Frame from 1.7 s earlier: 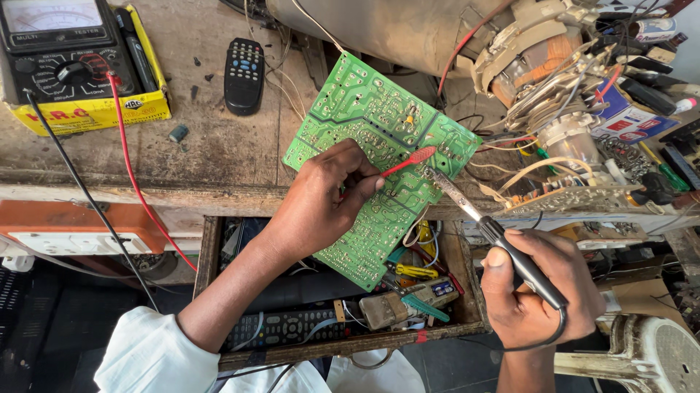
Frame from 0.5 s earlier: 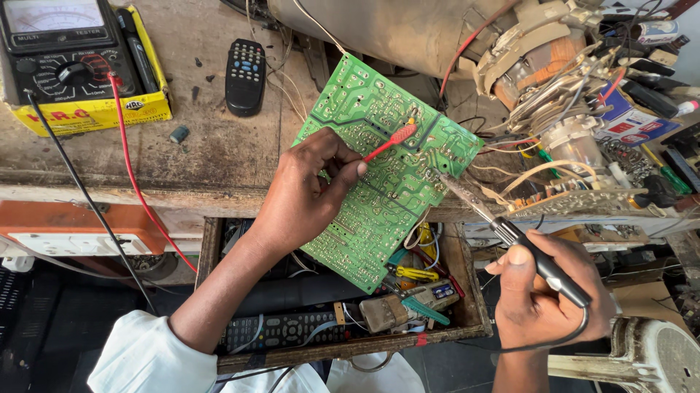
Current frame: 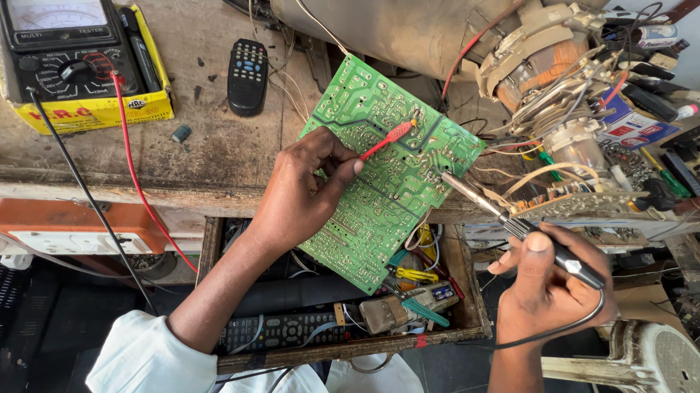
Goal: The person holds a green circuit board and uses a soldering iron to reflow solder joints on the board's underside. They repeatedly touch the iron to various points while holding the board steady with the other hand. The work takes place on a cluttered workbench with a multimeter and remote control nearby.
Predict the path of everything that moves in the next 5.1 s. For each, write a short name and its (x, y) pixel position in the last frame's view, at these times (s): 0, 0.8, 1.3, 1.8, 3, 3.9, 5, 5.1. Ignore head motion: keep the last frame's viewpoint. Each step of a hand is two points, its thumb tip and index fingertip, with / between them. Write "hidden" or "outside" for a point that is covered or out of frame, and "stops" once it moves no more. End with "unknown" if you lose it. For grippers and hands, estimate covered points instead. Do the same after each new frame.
red toothbrush: (377, 147) (376, 147) (376, 147) (376, 148) (383, 141) (378, 148) (362, 158) (362, 159)
black-handled soldering iron: (516, 226) (515, 225) (518, 225) (519, 226) (591, 232) (599, 247) (499, 223) (499, 224)
left hand: (359, 166)/(348, 168) (357, 166)/(347, 166) (356, 167)/(348, 165) (357, 167)/(347, 168) (364, 158)/(356, 160) (362, 169)/(351, 172) (348, 181)/(340, 180) (348, 180)/(340, 181)
right hand: (540, 233)/(545, 231) (541, 230)/(540, 227) (541, 230)/(539, 229) (544, 232)/(546, 230) (615, 237)/(598, 238) (626, 254)/(610, 259) (522, 233)/(525, 224) (523, 233)/(524, 227)

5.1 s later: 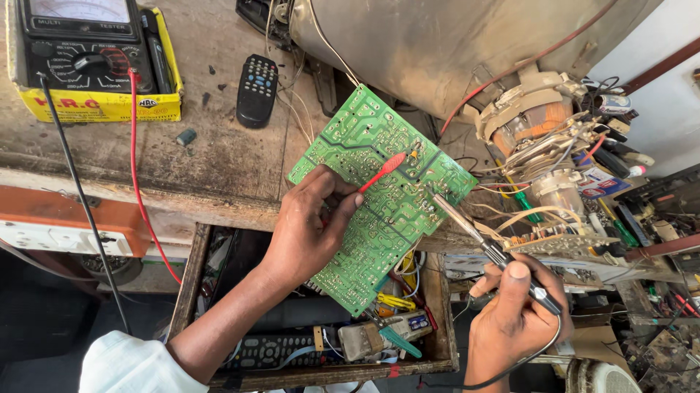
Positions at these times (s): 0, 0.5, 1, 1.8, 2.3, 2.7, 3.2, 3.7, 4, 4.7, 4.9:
red toothbrush: (374, 180) (375, 178) (374, 180) (395, 179) (399, 181) (400, 184) (390, 175) (373, 148) (376, 157) (384, 163) (386, 164)
black-handled soldering iron: (494, 253) (495, 249) (488, 257) (491, 253) (492, 253) (490, 254) (503, 270) (490, 258) (493, 259) (494, 249) (493, 250)
left hand: (359, 199)/(351, 199) (359, 199)/(351, 199) (360, 199)/(351, 198) (378, 196)/(369, 195) (381, 197)/(372, 198) (387, 204)/(380, 205) (381, 207)/(375, 204) (354, 171)/(346, 171) (359, 177)/(350, 175) (368, 184)/(359, 182) (368, 184)/(358, 183)
right hand: (517, 264)/(516, 257) (526, 261)/(519, 255) (507, 271)/(512, 262) (512, 264)/(510, 253) (512, 264)/(509, 253) (517, 268)/(511, 258) (529, 285)/(521, 274) (513, 271)/(509, 260) (514, 272)/(509, 263) (522, 260)/(506, 254) (519, 261)/(507, 253)

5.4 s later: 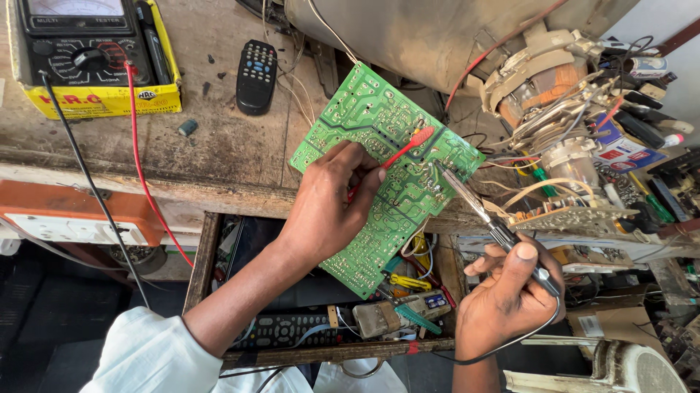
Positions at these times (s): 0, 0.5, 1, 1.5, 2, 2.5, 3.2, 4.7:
red toothbrush: (398, 155) (406, 154) (417, 193) (411, 176) (378, 133) (402, 154) (400, 180) (390, 157)
black-handled soldering iron: (502, 234) (502, 238) (531, 265) (509, 247) (494, 237) (488, 232) (506, 247) (500, 239)
left hand: (379, 172)/(370, 174) (386, 173)/(376, 175) (385, 198)/(389, 193) (380, 184)/(382, 177) (357, 157)/(349, 154) (378, 172)/(370, 172) (378, 189)/(370, 188) (370, 175)/(358, 175)
right hand: (528, 245)/(516, 237) (528, 247)/(516, 238) (561, 281)/(546, 265) (531, 268)/(524, 253) (506, 250)/(515, 241) (500, 244)/(510, 237) (524, 263)/(526, 253) (528, 252)/(512, 245)

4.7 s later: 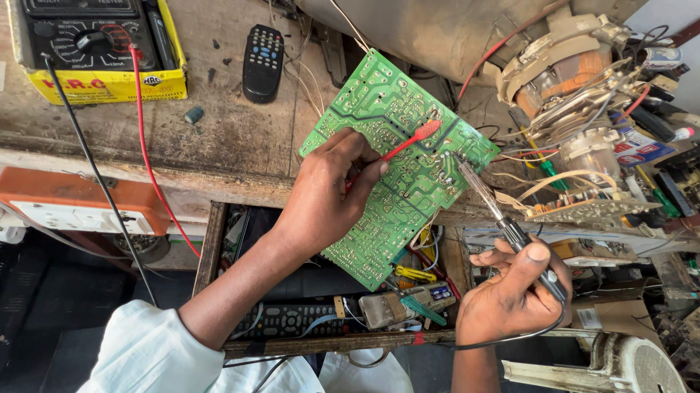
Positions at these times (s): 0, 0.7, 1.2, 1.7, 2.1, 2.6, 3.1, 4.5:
red toothbrush: (401, 147) (428, 145) (422, 158) (395, 127) (408, 129) (427, 143) (437, 151) (415, 139)
black-handled soldering iron: (512, 233) (515, 234) (525, 245) (515, 244) (509, 234) (505, 228) (506, 228) (512, 237)
left hand: (381, 166)/(368, 166) (407, 161)/(396, 159) (400, 170)/(393, 166) (376, 142)/(364, 145) (388, 148)/(374, 148) (405, 159)/(393, 158) (418, 167)/(407, 165) (397, 158)/(382, 160)
right hand: (541, 246)/(524, 239) (543, 250)/(517, 243) (560, 271)/(535, 252) (537, 259)/(532, 247) (520, 246)/(528, 238) (514, 241)/(523, 237) (520, 247)/(530, 241) (541, 253)/(520, 243)

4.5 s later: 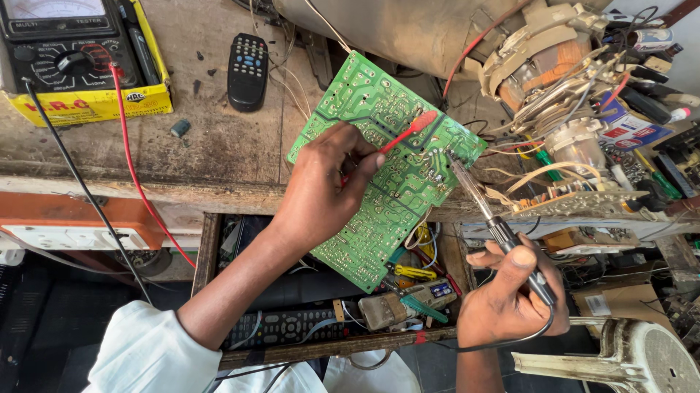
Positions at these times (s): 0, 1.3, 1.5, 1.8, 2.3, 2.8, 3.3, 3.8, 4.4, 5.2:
red toothbrush: (397, 140) (416, 170) (402, 161) (340, 131) (335, 128) (331, 138) (328, 144) (332, 143) (377, 143) (405, 160)
black-handled soldering iron: (502, 233) (539, 261) (557, 269) (556, 252) (541, 245) (510, 257) (493, 222) (495, 220) (499, 220) (511, 238)
left hand: (380, 159)/(365, 162) (392, 173)/(383, 176) (371, 171)/(366, 169) (325, 157)/(315, 162) (322, 156)/(313, 159) (318, 167)/(308, 171) (315, 171)/(308, 175) (318, 172)/(310, 174) (359, 168)/(346, 169) (385, 176)/(378, 175)
right hand: (530, 247)/(512, 238) (577, 282)/(545, 261) (607, 287)/(563, 272) (593, 262)/(566, 264) (568, 252)/(546, 255) (525, 277)/(539, 263) (497, 236)/(519, 228) (501, 234)/(517, 226) (507, 229)/(518, 225) (533, 255)/(535, 249)

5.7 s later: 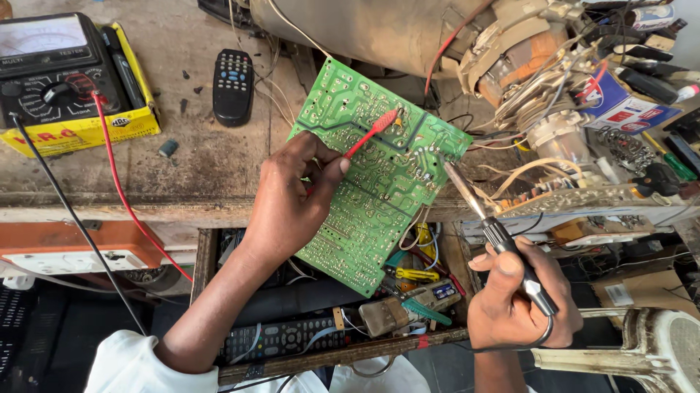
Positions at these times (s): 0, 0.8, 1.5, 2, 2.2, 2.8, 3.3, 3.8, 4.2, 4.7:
red toothbrush: (363, 141) (364, 149) (378, 151) (396, 148) (402, 150) (401, 169) (367, 135) (416, 146) (380, 138) (368, 146)
black-handled soldering iron: (498, 235) (485, 234) (491, 234) (492, 233) (493, 236) (507, 241) (490, 234) (484, 229) (502, 234) (488, 231)
left hand: (344, 165)/(332, 166) (348, 167)/(337, 170) (360, 171)/(347, 175) (376, 166)/(362, 169) (382, 169)/(372, 170) (380, 188)/(375, 186) (350, 159)/(339, 163) (393, 165)/(381, 164) (360, 152)/(349, 149) (348, 163)/(337, 164)
right hand: (514, 253)/(515, 240) (500, 253)/(505, 242) (504, 256)/(506, 241) (509, 258)/(509, 242) (511, 255)/(510, 242) (534, 270)/(523, 254) (503, 251)/(508, 241) (488, 240)/(508, 237) (515, 249)/(526, 242) (495, 244)/(506, 238)

